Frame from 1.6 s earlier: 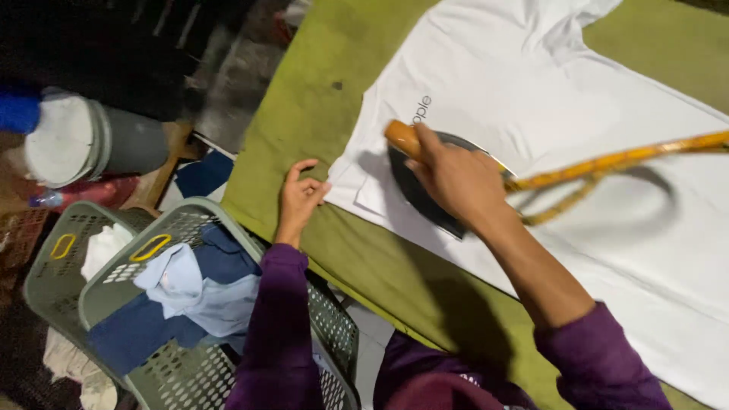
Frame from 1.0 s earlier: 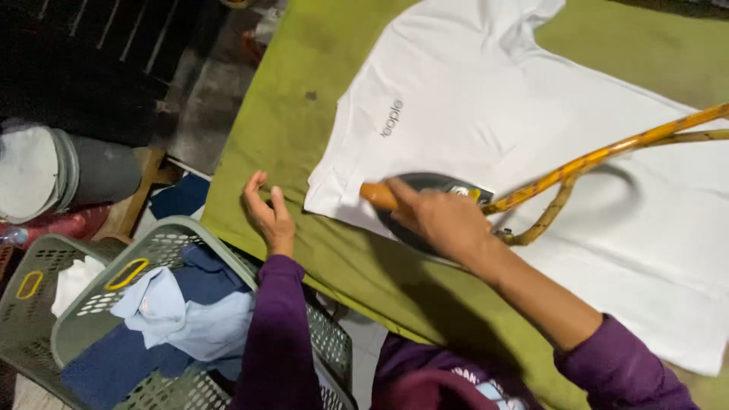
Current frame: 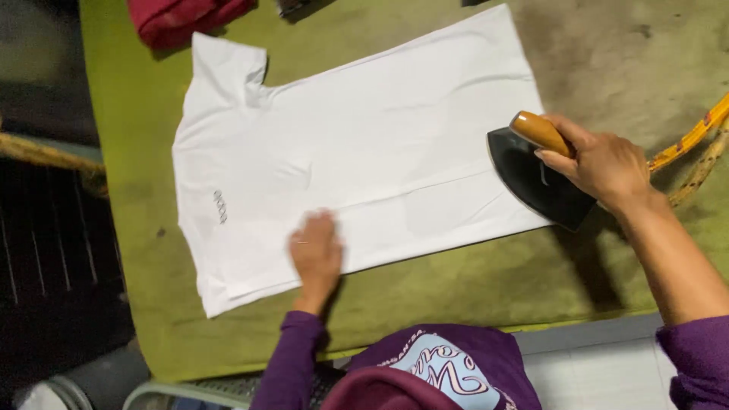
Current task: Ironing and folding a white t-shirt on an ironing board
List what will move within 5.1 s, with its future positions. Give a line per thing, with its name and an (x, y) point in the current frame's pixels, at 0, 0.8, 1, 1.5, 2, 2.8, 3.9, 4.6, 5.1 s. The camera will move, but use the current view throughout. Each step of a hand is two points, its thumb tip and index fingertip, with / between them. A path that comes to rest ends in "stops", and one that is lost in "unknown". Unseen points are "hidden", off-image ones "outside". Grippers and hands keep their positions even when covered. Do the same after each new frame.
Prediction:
white t-shirt: (359, 165) (359, 165) (359, 165) (359, 165) (359, 165) (359, 165) (359, 165) (366, 176) (339, 150)
black iron with wooden handle: (547, 169) (592, 127) (585, 115) (593, 114) (431, 183) (183, 288) hidden hidden (473, 71)
left hand: (317, 239)/(312, 218) (378, 233)/(374, 206) (375, 230)/(371, 203) (254, 259)/(239, 242) (168, 316)/(143, 318) (162, 311)/(149, 306) (258, 188)/(247, 173) (216, 75)/(198, 72) (138, 110)/(130, 95)
right hand: (541, 156)/(547, 121) (584, 103)/(603, 65) (568, 100)/(590, 55) (610, 114)/(620, 85) unknown

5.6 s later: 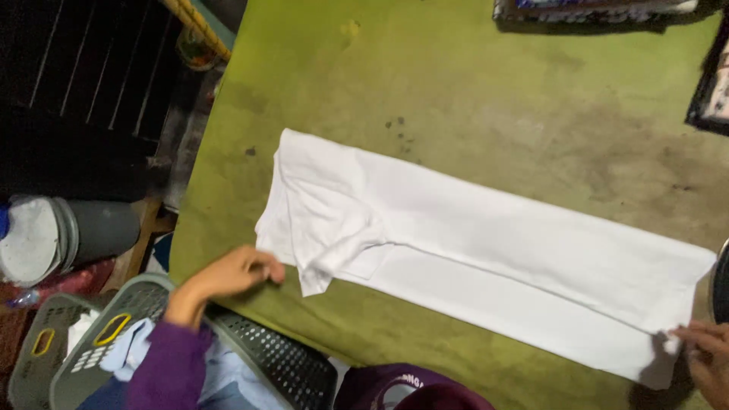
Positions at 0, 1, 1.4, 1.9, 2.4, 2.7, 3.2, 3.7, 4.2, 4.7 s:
white t-shirt: (478, 251) (467, 279) (471, 263) (467, 263) (473, 257) (477, 255) (478, 253) (485, 257) (464, 260) (474, 257)
left hand: (266, 263)/(283, 266) (292, 151)/(300, 137) (315, 184)/(319, 154) (272, 173)/(316, 186) (305, 185)/(305, 179) (304, 182)/(305, 177) (300, 174)/(294, 180) (300, 191)/(290, 188) (279, 261)/(265, 219) (290, 281)/(301, 283)
right hand: (691, 343)/(673, 323) (645, 305)/(668, 283) (508, 271)/(520, 250) (352, 270)/(355, 266) (385, 202)/(401, 175) (389, 192)/(395, 168) (392, 199)/(408, 170) (385, 206)/(401, 178) (366, 266)/(360, 244) (376, 266)/(373, 264)

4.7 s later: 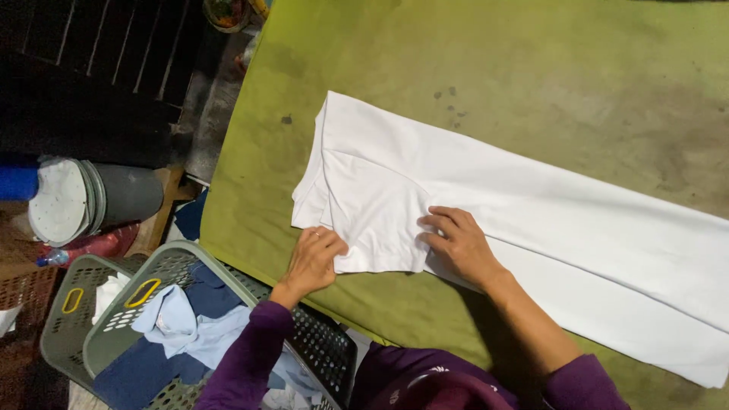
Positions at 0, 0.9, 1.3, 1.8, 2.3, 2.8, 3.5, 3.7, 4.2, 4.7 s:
white t-shirt: (518, 233) (524, 235) (522, 237) (516, 243) (502, 219) stops
black iron with wooden handle: hidden hidden hidden hidden outside outside (544, 210) (451, 195) (259, 134) (303, 171)
left hand: (330, 255)/(342, 257) (326, 161)/(335, 153) (332, 160)/(321, 135) (357, 161)/(355, 140) (419, 186)/(414, 149) (441, 204)/(442, 170) (329, 188)/(323, 190) (324, 189)/(320, 190) (310, 191)/(312, 194) (310, 190)/(310, 192)
right hand: (425, 239)/(421, 237) (437, 190)/(436, 181) (437, 200)/(460, 157) (434, 190)/(430, 161) (538, 206)/(567, 178) outside unknown

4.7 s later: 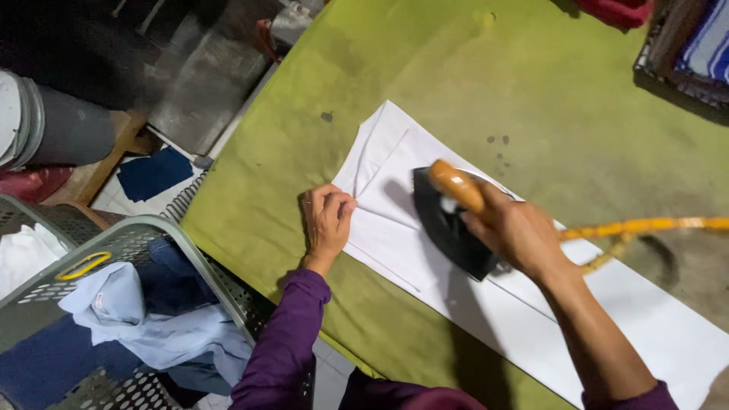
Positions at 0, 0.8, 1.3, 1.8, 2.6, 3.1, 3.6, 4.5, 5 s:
white t-shirt: (518, 290) (518, 290) (518, 290) (518, 290) (518, 290) (545, 274) (665, 389) (545, 288) (554, 298)
black iron with wooden handle: (461, 216) (496, 260) (648, 307) outside outside stops
left hand: (354, 203)/(348, 204) (265, 169)/(238, 155) (265, 169)/(235, 154) (496, 265)/(509, 234) (545, 298)/(572, 273) (545, 298)/(572, 278) (632, 394)/(650, 363) (506, 217)/(505, 193) (511, 201)/(509, 183)
right hand: (467, 221)/(469, 184) (466, 240)/(462, 203) (630, 291)/(641, 265) outside (659, 357)/(691, 343) (713, 393)/(723, 351) outside (625, 330)/(647, 310) (624, 308)/(642, 305)

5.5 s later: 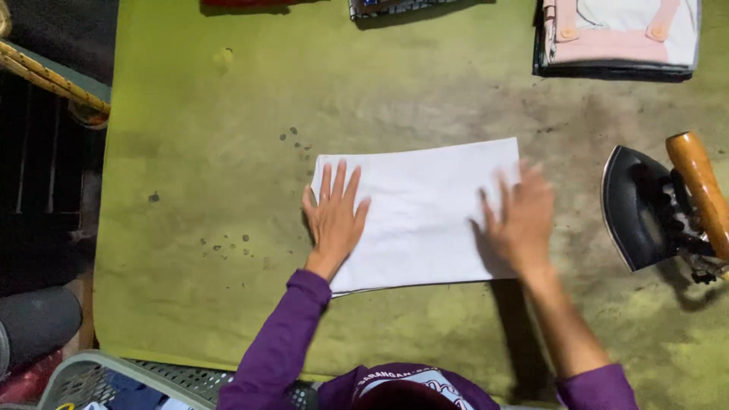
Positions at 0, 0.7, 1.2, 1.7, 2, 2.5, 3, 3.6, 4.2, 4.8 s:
white t-shirt: (416, 214) (416, 214) (416, 214) (416, 214) (416, 214) (416, 214) (416, 214) (428, 221) (447, 190) (434, 202)
black iron with wooden handle: (661, 205) (644, 195) (439, 229) (328, 276) (374, 220) (348, 175) (546, 189) (614, 184) stops
left hand: (358, 195)/(347, 169) (331, 254)/(318, 236) (331, 274)/(321, 283) (216, 233)/(193, 218) (228, 231)/(199, 217) (223, 232)/(199, 216) (325, 190)/(318, 164) (350, 170)/(348, 163) (342, 234)/(346, 232) (314, 207)/(304, 189)
right hand: (488, 201)/(503, 172) (666, 203)/(681, 198) (450, 242)/(441, 211) (332, 304)/(309, 278) (382, 224)/(373, 187) (347, 166)/(345, 137) (556, 185)/(563, 158) (500, 175)/(510, 159) (569, 270)/(546, 260) (610, 180)/(650, 150)

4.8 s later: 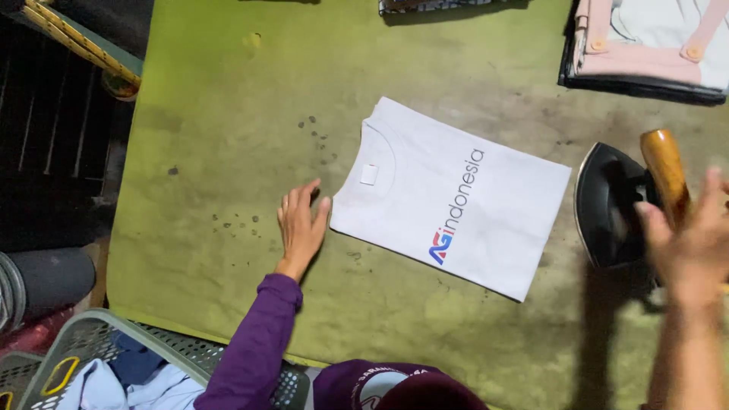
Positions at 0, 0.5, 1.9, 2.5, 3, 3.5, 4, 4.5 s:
white t-shirt: (447, 196) (447, 196) (447, 196) (447, 196) (447, 196) (447, 196) (455, 212) (462, 230)
black iron with wooden handle: (629, 203) (634, 211) (490, 153) (413, 150) (497, 257) (712, 285) outside outside
left hand: (326, 200)/(319, 182) (396, 115)/(400, 104) (366, 105)/(362, 90) (291, 149)/(276, 128) (361, 221)/(366, 192) (456, 291)/(472, 260) (523, 312)/(545, 300) (433, 288)/(463, 272)
right hand: (638, 208)/(686, 181) (652, 204)/(680, 182) (502, 162)/(509, 124) (417, 162)/(412, 133) (500, 248)/(504, 208) (704, 261)/outside (602, 279)/(583, 248) (580, 310)/(556, 314)

